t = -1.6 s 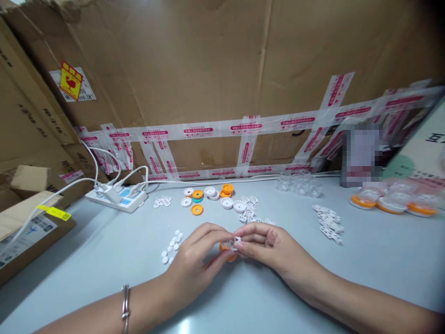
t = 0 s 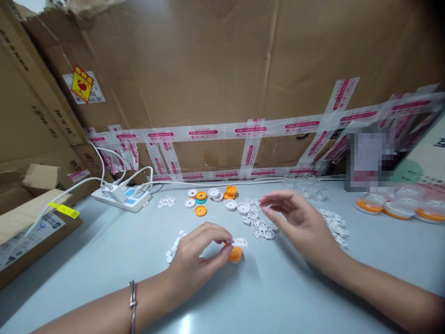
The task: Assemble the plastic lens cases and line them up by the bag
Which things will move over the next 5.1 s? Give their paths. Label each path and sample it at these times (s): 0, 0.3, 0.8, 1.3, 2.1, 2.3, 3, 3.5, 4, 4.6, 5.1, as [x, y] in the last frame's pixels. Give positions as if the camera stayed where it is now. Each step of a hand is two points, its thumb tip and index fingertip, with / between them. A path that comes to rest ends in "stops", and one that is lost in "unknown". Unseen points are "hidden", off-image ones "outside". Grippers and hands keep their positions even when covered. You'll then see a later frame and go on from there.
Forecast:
white lens holder stem: [235, 242] [231, 237] [231, 236] [230, 235] [231, 234] [230, 234] [233, 242] [228, 234] [231, 241] stops
white perforated lens basket: [241, 241] [237, 237] [235, 233] [233, 231] [234, 232] [233, 232] hidden hidden hidden hidden hidden
white perforated lens basket: hidden hidden [269, 220] [265, 221] [261, 218] [254, 225] [239, 242] [233, 233] [236, 239] [234, 236] [230, 239]
left hand: [228, 245]/[234, 244] [225, 239]/[229, 237] [225, 239]/[227, 238] [225, 237]/[227, 238] [225, 237]/[227, 238] [226, 237]/[227, 239] [231, 242]/[230, 245] [223, 238]/[224, 237] [224, 243]/[228, 246] [235, 261]/[232, 236] [235, 257]/[232, 235]
right hand: [263, 210]/[262, 202] [272, 240]/[269, 226] [270, 224]/[265, 220] [264, 225]/[264, 222] [258, 219]/[256, 215] [251, 229]/[249, 219] [237, 247]/[230, 237] [230, 241]/[228, 229] [234, 250]/[237, 232] [234, 239]/[228, 233] [235, 245]/[229, 247]

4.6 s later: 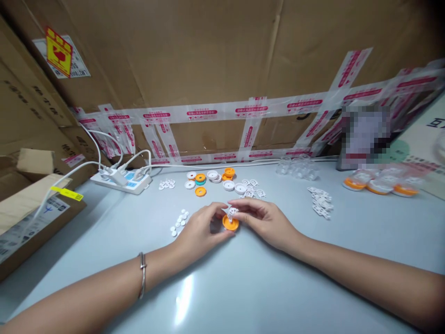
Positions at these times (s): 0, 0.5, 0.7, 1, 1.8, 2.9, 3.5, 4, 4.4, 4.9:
orange and white lens case cap: [231, 224] [229, 223] [229, 224] [228, 225] [228, 224] [228, 224] [228, 225] [226, 211] [232, 185] [233, 204]
white lens holder stem: [230, 214] [229, 215] [229, 217] [228, 219] [227, 217] [229, 217] [229, 217] [229, 200] [235, 169] [234, 187]
white perforated lens basket: [232, 212] [229, 215] [229, 216] [229, 218] [227, 216] [230, 216] [230, 216] [230, 198] [236, 165] [235, 183]
clear plastic lens case cup: hidden hidden hidden hidden hidden [235, 209] [231, 215] [230, 196] [237, 162] [235, 182]
left hand: [233, 232]/[231, 212] [233, 229]/[231, 211] [233, 229]/[230, 212] [232, 231]/[230, 211] [229, 231]/[230, 214] [232, 231]/[225, 198] [231, 232]/[227, 201] [230, 214]/[219, 193] [233, 192]/[222, 179] [233, 211]/[228, 197]
right hand: [233, 215]/[227, 210] [233, 219]/[228, 221] [232, 221]/[229, 224] [232, 221]/[230, 224] [287, 155]/[285, 158] [236, 216]/[232, 204] [233, 222]/[226, 219] [232, 212]/[224, 192] [243, 172]/[234, 155] [240, 188]/[231, 176]

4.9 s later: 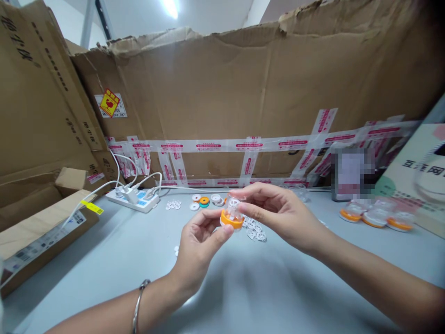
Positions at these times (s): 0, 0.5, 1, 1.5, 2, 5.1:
orange and white lens case cap: [232, 220] [230, 221] [227, 221] [228, 225] [222, 225] [363, 225]
clear plastic lens case cup: [234, 204] [233, 204] [229, 207] [232, 212] [229, 211] [367, 216]
left hand: [233, 227]/[229, 216] [231, 225]/[225, 217] [228, 222]/[226, 219] [234, 226]/[224, 223] [232, 224]/[221, 222] [218, 231]/[219, 233]
right hand: [237, 209]/[231, 200] [234, 211]/[231, 202] [236, 200]/[235, 201] [228, 211]/[238, 199] [227, 209]/[231, 198] [373, 212]/[392, 215]

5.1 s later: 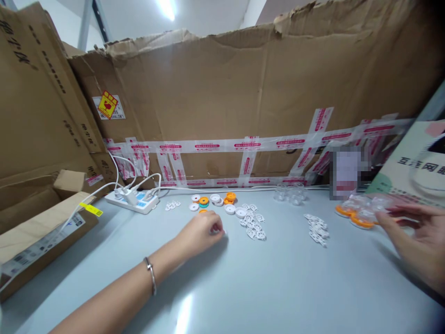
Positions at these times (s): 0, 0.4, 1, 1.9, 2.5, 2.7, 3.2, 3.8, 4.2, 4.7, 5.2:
orange plastic disc: [204, 212] [204, 212] [204, 212] [234, 246] [231, 239] stops
white round gear with shaft: hidden [234, 249] [234, 249] [232, 243] stops
left hand: [218, 231]/[219, 232] [220, 229]/[218, 230] [206, 215]/[204, 214] [238, 254]/[240, 243] [231, 245]/[234, 237] [231, 243]/[232, 230] [166, 229]/[169, 231] [171, 232]/[170, 236] [169, 230]/[167, 234] [157, 216]/[157, 214] [156, 228]/[156, 233]

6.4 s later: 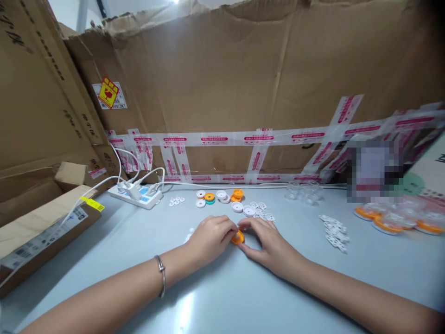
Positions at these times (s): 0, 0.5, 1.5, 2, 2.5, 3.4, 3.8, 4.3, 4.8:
left hand: [233, 232]/[237, 238] [236, 235]/[239, 241] [234, 237]/[240, 236] [234, 237]/[240, 238] [233, 238]/[238, 240] [197, 236]/[205, 240] [206, 236]/[209, 240] [230, 233]/[234, 237] [226, 237]/[234, 241]

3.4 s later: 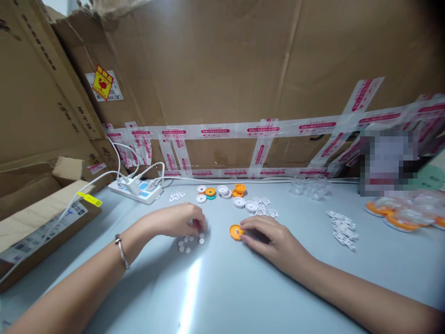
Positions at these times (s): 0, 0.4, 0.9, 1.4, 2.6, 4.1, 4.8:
orange plastic disc: [236, 232] [237, 232] [238, 232] [238, 232] [239, 233] [240, 241] [241, 241]
white round gear with shaft: [237, 232] [237, 231] hidden hidden hidden [242, 239] [242, 240]
left hand: [196, 232]/[204, 236] [205, 232]/[208, 236] [230, 229]/[235, 234] [226, 233]/[234, 237] [236, 235]/[234, 233] [242, 249]/[243, 239] [242, 247]/[244, 237]
right hand: [244, 234]/[239, 234] [242, 236]/[236, 230] [240, 237]/[235, 231] [240, 237]/[236, 232] [246, 241]/[240, 234] [248, 241]/[238, 234] [256, 238]/[247, 238]

